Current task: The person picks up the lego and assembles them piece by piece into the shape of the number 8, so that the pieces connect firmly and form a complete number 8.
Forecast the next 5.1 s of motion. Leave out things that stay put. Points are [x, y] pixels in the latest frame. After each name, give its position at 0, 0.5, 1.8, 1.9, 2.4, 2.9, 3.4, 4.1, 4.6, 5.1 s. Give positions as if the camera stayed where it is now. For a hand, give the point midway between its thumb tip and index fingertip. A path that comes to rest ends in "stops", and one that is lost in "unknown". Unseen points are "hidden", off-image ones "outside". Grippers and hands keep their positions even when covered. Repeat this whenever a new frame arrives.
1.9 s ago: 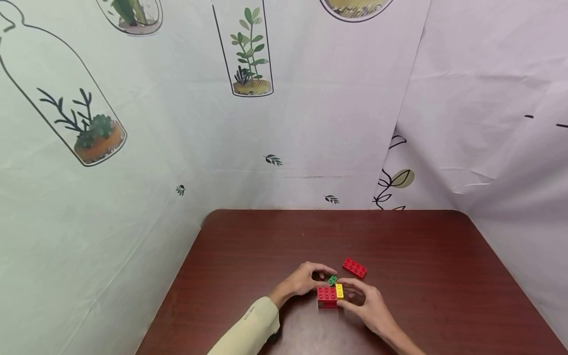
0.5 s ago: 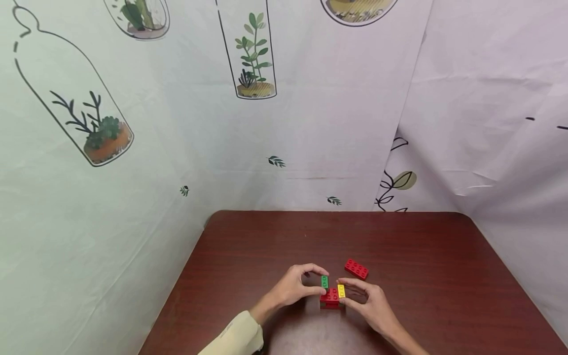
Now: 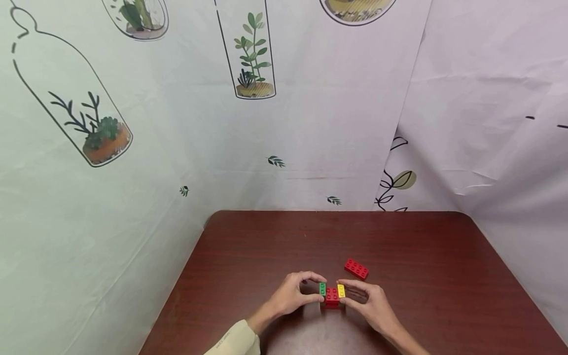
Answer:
right hand: [336, 296] [336, 296] [337, 297] [336, 297] [336, 298] [337, 295] [356, 270] [361, 274] stops

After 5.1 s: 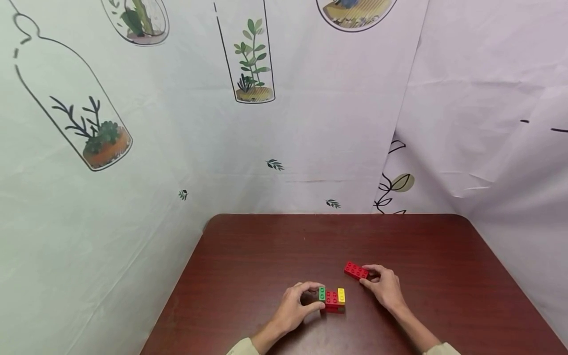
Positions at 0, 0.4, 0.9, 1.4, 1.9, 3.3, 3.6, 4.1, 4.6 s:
long red lego brick: [357, 271] [358, 270] [352, 267] [346, 271] [338, 280] [334, 290] stops
right hand: [361, 278] [362, 276] [355, 273] [349, 276] [342, 285] [337, 296] stops

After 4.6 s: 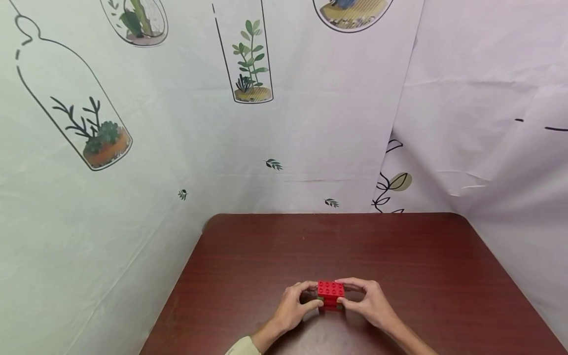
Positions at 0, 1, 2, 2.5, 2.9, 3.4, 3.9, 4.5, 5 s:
small green lego brick: [320, 298] [320, 298] [320, 298] [320, 298] [320, 298] [320, 298] [320, 298] [319, 284] [320, 277]
long red lego brick: [331, 290] [331, 289] [330, 290] [330, 290] [330, 290] [330, 290] [330, 290] [329, 275] [330, 267]
red, yellow and green lego stack: [331, 304] [331, 304] [331, 304] [331, 304] [331, 304] [331, 304] [331, 304] [330, 294] [330, 288]
left hand: [320, 299] [320, 291] [320, 292] [320, 293] [318, 293] [317, 300] [317, 301] [317, 289] [317, 283]

